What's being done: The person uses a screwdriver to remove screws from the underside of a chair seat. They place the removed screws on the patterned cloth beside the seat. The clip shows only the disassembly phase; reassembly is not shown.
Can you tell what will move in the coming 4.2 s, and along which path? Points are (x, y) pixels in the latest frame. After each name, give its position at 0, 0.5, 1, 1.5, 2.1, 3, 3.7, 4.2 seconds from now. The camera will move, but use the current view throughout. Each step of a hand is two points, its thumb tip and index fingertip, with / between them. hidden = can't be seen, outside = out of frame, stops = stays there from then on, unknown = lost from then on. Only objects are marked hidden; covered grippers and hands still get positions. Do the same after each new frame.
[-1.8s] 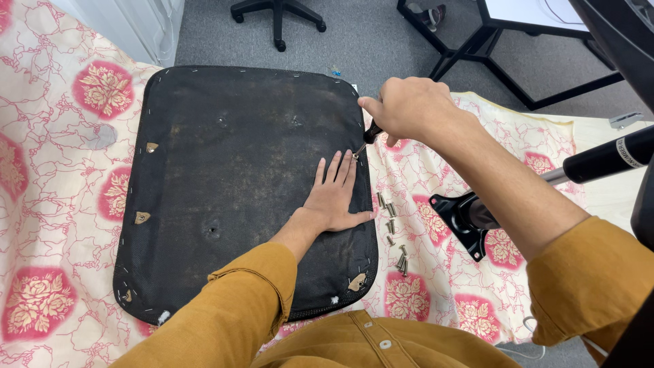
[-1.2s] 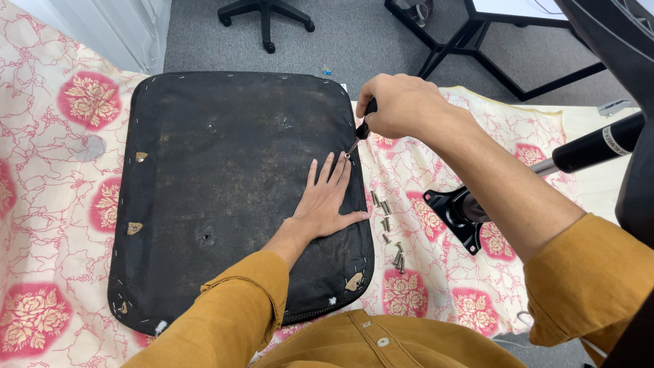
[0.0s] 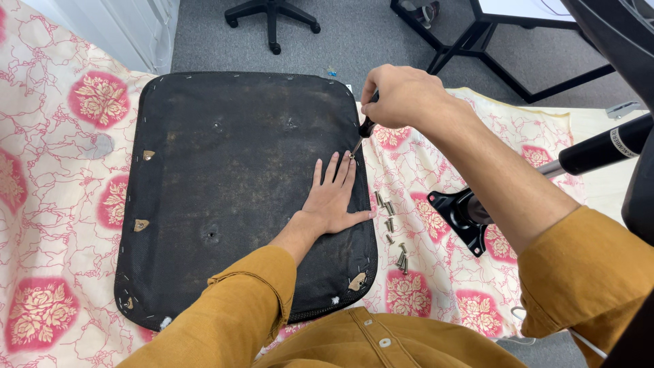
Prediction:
black-handled screwdriver: (368, 125) (365, 126) (370, 126) (371, 129) (362, 119) (373, 132) (365, 133) (355, 129)
right hand: (373, 111)/(373, 104) (371, 110)/(370, 103) (363, 111)/(385, 91) (372, 100)/(378, 108) (353, 70)/(340, 79) (369, 89)/(398, 113) (362, 84)/(366, 113) (357, 84)/(346, 96)

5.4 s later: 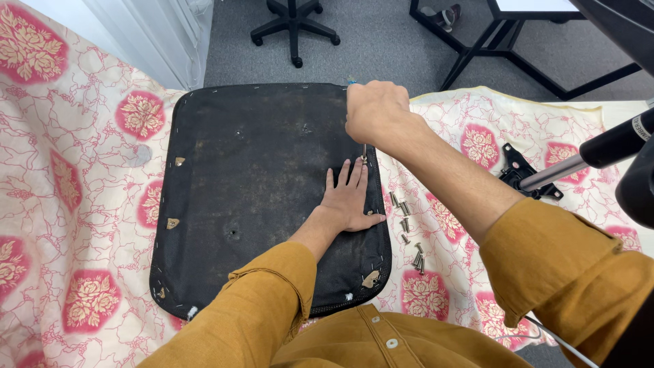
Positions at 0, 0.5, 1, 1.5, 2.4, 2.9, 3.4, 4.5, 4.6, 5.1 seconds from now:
black-handled screwdriver: (365, 141) (361, 136) (368, 135) (370, 130) (375, 120) (345, 143) (368, 117) (365, 125) (362, 126) (363, 135)
left hand: (382, 220)/(362, 165) (381, 222)/(362, 166) (381, 224)/(362, 169) (386, 232)/(364, 168) (384, 233)/(362, 169) (383, 233)/(365, 183) (385, 233)/(361, 176) (384, 229)/(361, 168) (383, 226)/(360, 165) (384, 220)/(363, 161)
right hand: (352, 122)/(363, 112) (348, 97)/(347, 99) (369, 90)/(365, 105) (359, 94)/(354, 101) (351, 87)/(346, 79) (314, 127)/(334, 151) (357, 99)/(351, 110) (354, 84)/(356, 64) (354, 85)/(355, 65) (349, 115)/(345, 102)

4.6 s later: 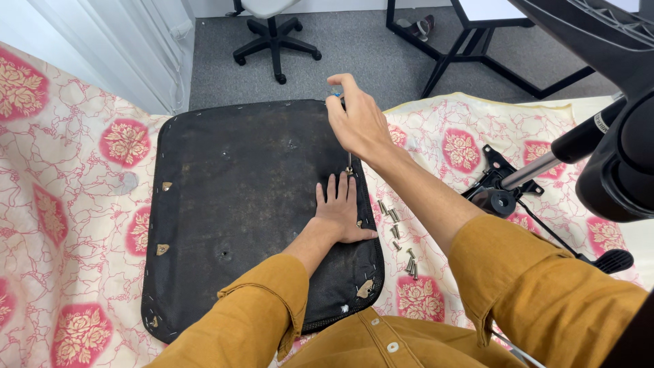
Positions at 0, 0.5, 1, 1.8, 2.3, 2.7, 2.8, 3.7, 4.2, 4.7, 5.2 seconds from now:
left hand: (375, 236)/(348, 177) (375, 230)/(351, 173) (376, 231)/(351, 174) (375, 252)/(350, 173) stops
right hand: (337, 101)/(336, 82) (334, 130)/(330, 117) (330, 135)/(326, 130) (319, 118)/(325, 114) (319, 122)/(346, 138) (326, 93)/(317, 111) (337, 90)/(328, 103) (343, 88)/(333, 76) (347, 92)/(338, 94) (338, 71)/(342, 82) (336, 88)/(329, 94)

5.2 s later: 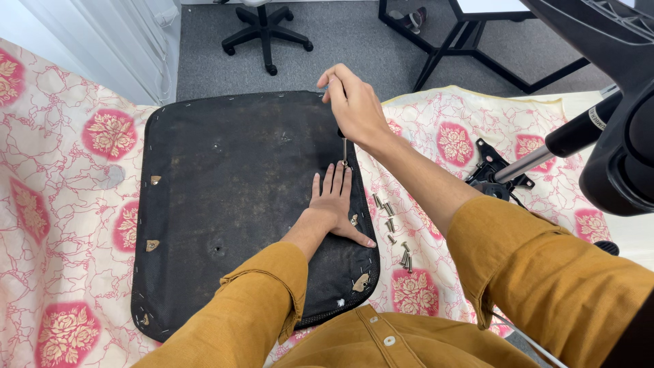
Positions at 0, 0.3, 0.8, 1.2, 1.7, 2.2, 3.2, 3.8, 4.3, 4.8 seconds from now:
black-handled screwdriver: (343, 131) (346, 134) (342, 133) (343, 133) (354, 131) (348, 139) (355, 133) (339, 132) (359, 129) (349, 131)
right hand: (334, 79)/(326, 85) (322, 83)/(334, 98) (320, 109)/(336, 105) (325, 120)/(349, 120) (347, 107)/(362, 102) (327, 113)/(358, 132) (344, 62)/(339, 103) (330, 82)/(317, 74) (348, 88)/(351, 98) (341, 111)/(341, 102)

